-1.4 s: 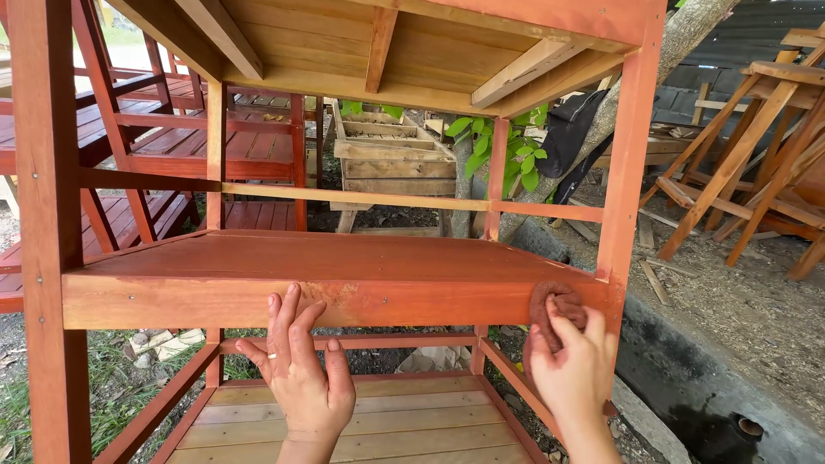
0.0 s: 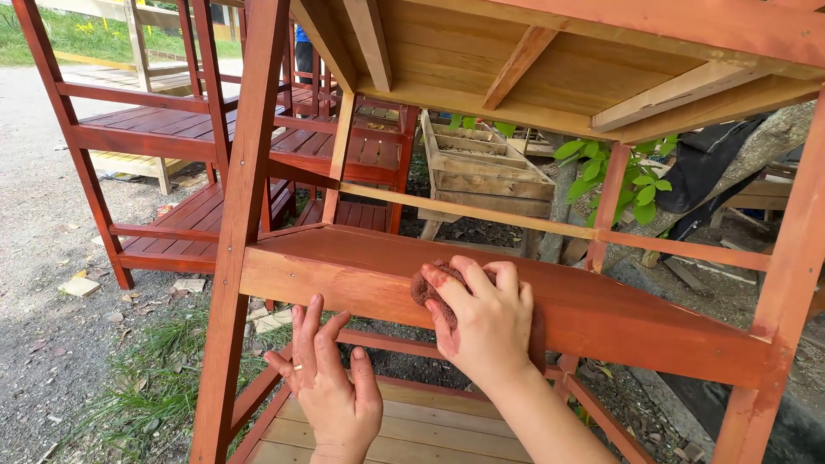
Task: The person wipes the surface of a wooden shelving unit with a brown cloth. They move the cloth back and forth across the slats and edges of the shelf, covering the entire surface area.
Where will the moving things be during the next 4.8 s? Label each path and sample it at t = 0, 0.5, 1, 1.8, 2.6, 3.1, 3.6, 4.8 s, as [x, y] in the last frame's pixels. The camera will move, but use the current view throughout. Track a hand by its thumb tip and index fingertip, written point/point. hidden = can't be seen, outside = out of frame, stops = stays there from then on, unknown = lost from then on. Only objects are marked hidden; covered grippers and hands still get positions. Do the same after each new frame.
brown cloth: [467, 304] [566, 328] [293, 274] [429, 304] [617, 345] [395, 293] [344, 285] [313, 266]
left hand: [354, 348]/[346, 317] [332, 360]/[324, 329] [183, 392]/[163, 361] [236, 371]/[224, 341] [289, 362]/[281, 333] [263, 369]/[255, 338] [274, 376]/[263, 343] [249, 392]/[237, 361]
right hand: [437, 304]/[430, 273] [546, 334]/[548, 301] [222, 299]/[200, 276] [402, 310]/[401, 287] [594, 349]/[607, 320] [345, 303]/[335, 283] [295, 302]/[282, 284] [291, 280]/[281, 258]

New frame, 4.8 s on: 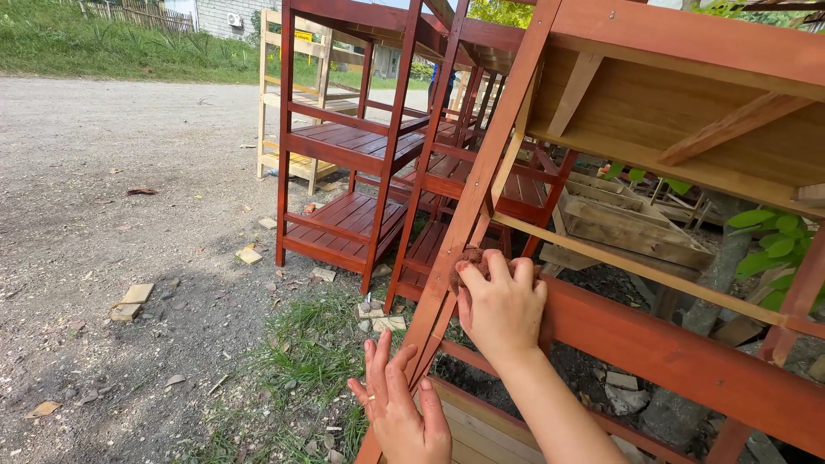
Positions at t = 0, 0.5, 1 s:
brown cloth: [492, 284] [586, 340] outside
left hand: [421, 380]/[412, 350] [514, 400]/[504, 371] [639, 456]/[624, 411]
right hand: [469, 291]/[467, 271] [571, 358]/[567, 328] outside

